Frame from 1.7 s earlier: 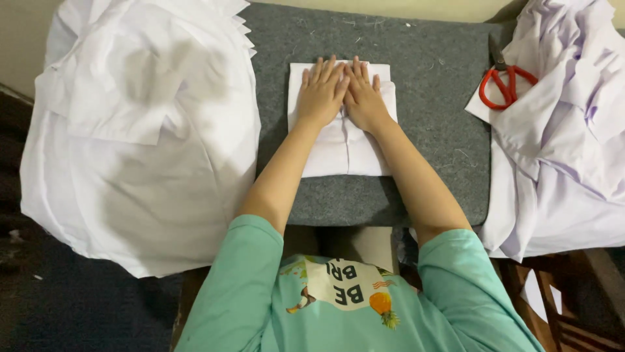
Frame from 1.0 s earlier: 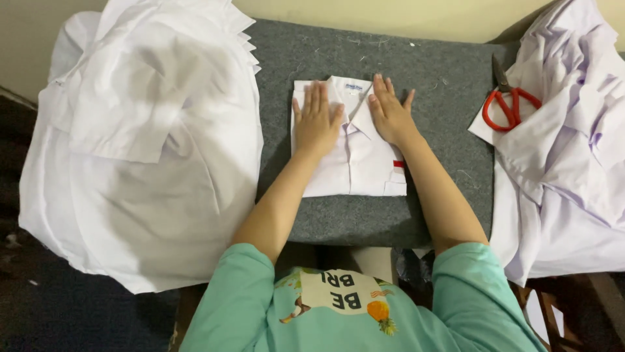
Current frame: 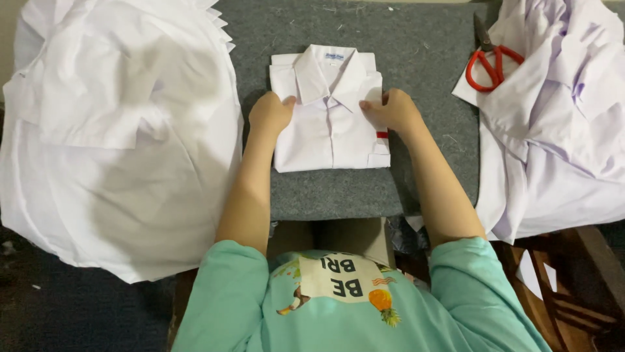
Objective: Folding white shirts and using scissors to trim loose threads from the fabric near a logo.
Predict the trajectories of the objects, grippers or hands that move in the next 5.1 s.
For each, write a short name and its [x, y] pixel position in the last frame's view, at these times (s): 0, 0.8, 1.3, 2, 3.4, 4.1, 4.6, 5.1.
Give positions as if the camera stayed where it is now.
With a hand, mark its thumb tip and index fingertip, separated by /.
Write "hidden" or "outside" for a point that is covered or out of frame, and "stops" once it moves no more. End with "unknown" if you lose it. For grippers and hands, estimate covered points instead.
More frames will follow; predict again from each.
folded white collared shirt: [329, 111] [441, 29] [445, 11] outside [455, 1] [445, 43] stops
left hand: [295, 98]/[271, 98] [401, 13]/[394, 0] [404, 5]/outside [427, 48]/[426, 25] [429, 17]/outside [424, 16]/outside [408, 83]/[400, 50] [339, 146]/[331, 120]
right hand: [362, 107]/[381, 106] [482, 23]/[490, 17] [476, 17]/[484, 19] [436, 27]/[450, 5] [441, 2]/outside [458, 9]/[479, 1] [409, 34]/[426, 13] [312, 93]/[323, 65]

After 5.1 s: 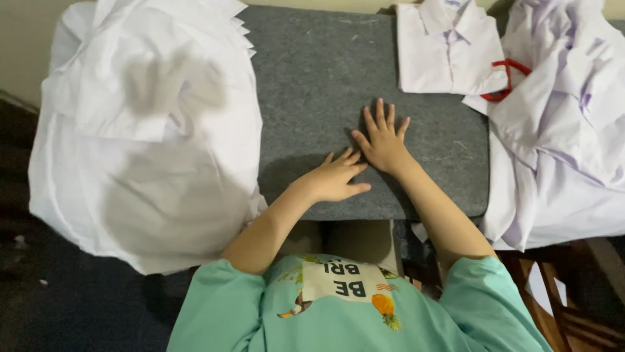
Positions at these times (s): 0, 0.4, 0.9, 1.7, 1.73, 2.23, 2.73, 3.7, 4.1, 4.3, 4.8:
white shirt with shield logo: [151, 132] [151, 132] [201, 149] [174, 160] [174, 160] [347, 150] [460, 166] [485, 177] [417, 199] [418, 211] [418, 211]
left hand: [371, 183]/[366, 157] [210, 70]/[188, 43] [194, 59]/[168, 64] [275, 131]/[273, 125] [274, 134]/[274, 131] [293, 216]/[275, 171] [382, 215]/[398, 188] [393, 304]/[399, 285] [463, 318]/[471, 314] [407, 272]/[411, 270] [300, 106]/[277, 77]
right hand: [353, 131]/[367, 107] [253, 104]/[256, 63] [237, 102]/[241, 74] [252, 67]/[260, 59] [260, 67]/[265, 61] [436, 33]/[417, 35] [616, 80]/[601, 81] unknown

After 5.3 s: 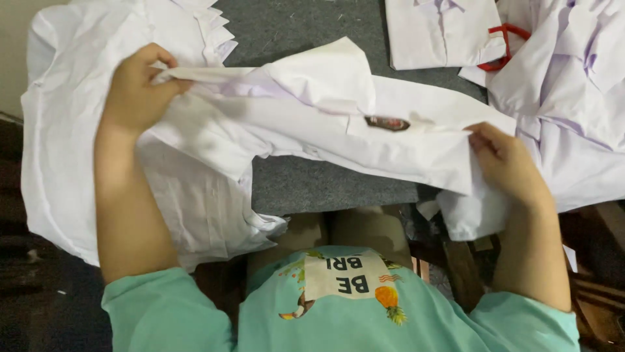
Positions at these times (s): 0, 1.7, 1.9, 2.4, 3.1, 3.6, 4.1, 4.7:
white shirt with shield logo: [342, 122] [353, 37] [347, 55] [330, 74] [314, 99] [314, 99] [314, 99] [307, 104]
red-handled scissors: [507, 39] [507, 39] [507, 39] [507, 39] [507, 39] [487, 63] [545, 26] [375, 105]
left hand: [190, 84]/[179, 73] outside outside [85, 16]/[88, 7] [212, 89]/[201, 80] [308, 133]/[314, 128] [319, 125]/[318, 118] [316, 130]/[303, 128]
right hand: [473, 143]/[463, 139] [502, 30]/outside [494, 58]/[493, 43] [515, 86]/[508, 73] [493, 67]/[492, 59] [495, 65]/[514, 48] [544, 64]/[553, 57] [400, 119]/[375, 141]

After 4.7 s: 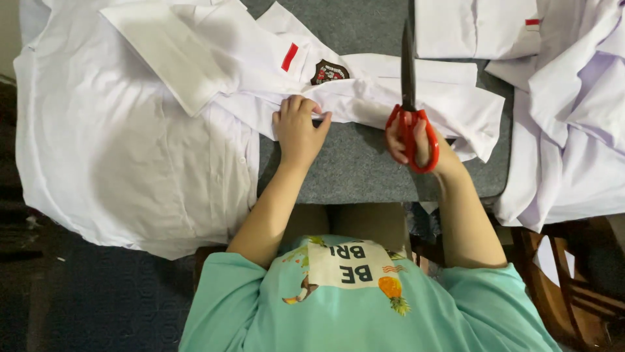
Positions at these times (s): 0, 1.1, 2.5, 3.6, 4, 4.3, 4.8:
red-handled scissors: [409, 108] [363, 161] [359, 155] [402, 29] [392, 45] [388, 47] [405, 41]
left hand: [329, 118]/[316, 116] [315, 117]/[311, 118] [316, 117]/[313, 117] [304, 11]/outside [289, 54]/[290, 35] [272, 102]/[276, 76] [282, 85]/[283, 72]
right hand: [425, 118]/[392, 137] [391, 163]/[357, 189] [383, 145]/[366, 186] [387, 43]/[400, 64] [372, 81]/[389, 71] [372, 86]/[383, 68] [393, 66]/[410, 65]

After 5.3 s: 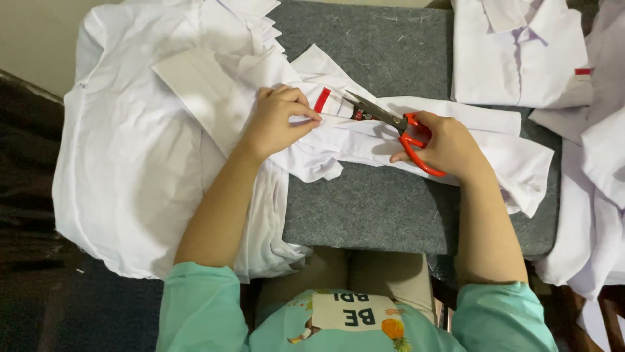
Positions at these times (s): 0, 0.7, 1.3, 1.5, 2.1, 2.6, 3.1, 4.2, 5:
red-handled scissors: [401, 124] [383, 137] [380, 141] [378, 141] [379, 142] [402, 115] [407, 108] [403, 108] [391, 111]
left hand: [316, 125]/[315, 120] [314, 124]/[314, 119] [313, 127]/[314, 123] [313, 128]/[314, 123] [313, 123]/[314, 118] [307, 95]/[309, 89] [331, 71]/[333, 74] [316, 129]/[316, 125] [315, 126]/[316, 122]
right hand: [390, 161]/[412, 129] [387, 158]/[397, 134] [387, 162]/[397, 143] [388, 162]/[397, 143] [384, 163]/[396, 145] [391, 145]/[412, 129] [394, 127]/[423, 130] [397, 127]/[413, 123] [386, 134]/[396, 123]

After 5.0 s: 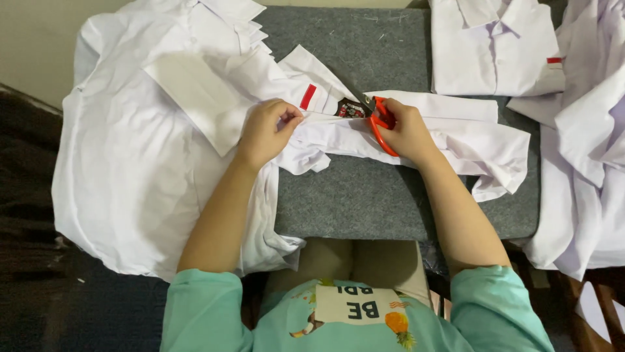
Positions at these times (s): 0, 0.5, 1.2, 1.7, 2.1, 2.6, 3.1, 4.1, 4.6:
red-handled scissors: [371, 104] [366, 126] [365, 130] [365, 128] [364, 130] [364, 134] [363, 134] [366, 127] [384, 107]
left hand: [299, 120]/[300, 116] [300, 121]/[300, 117] [298, 123]/[299, 120] [299, 124]/[298, 120] [299, 124]/[299, 120] [299, 124]/[299, 120] [300, 124]/[300, 120] [296, 115]/[296, 111] [287, 102]/[286, 100]
right hand: [368, 126]/[377, 115] [369, 146]/[376, 124] [370, 150]/[379, 128] [367, 154]/[382, 129] [362, 165]/[382, 130] [363, 165]/[381, 138] [367, 158]/[381, 136] [368, 148]/[382, 128] [375, 131]/[393, 114]

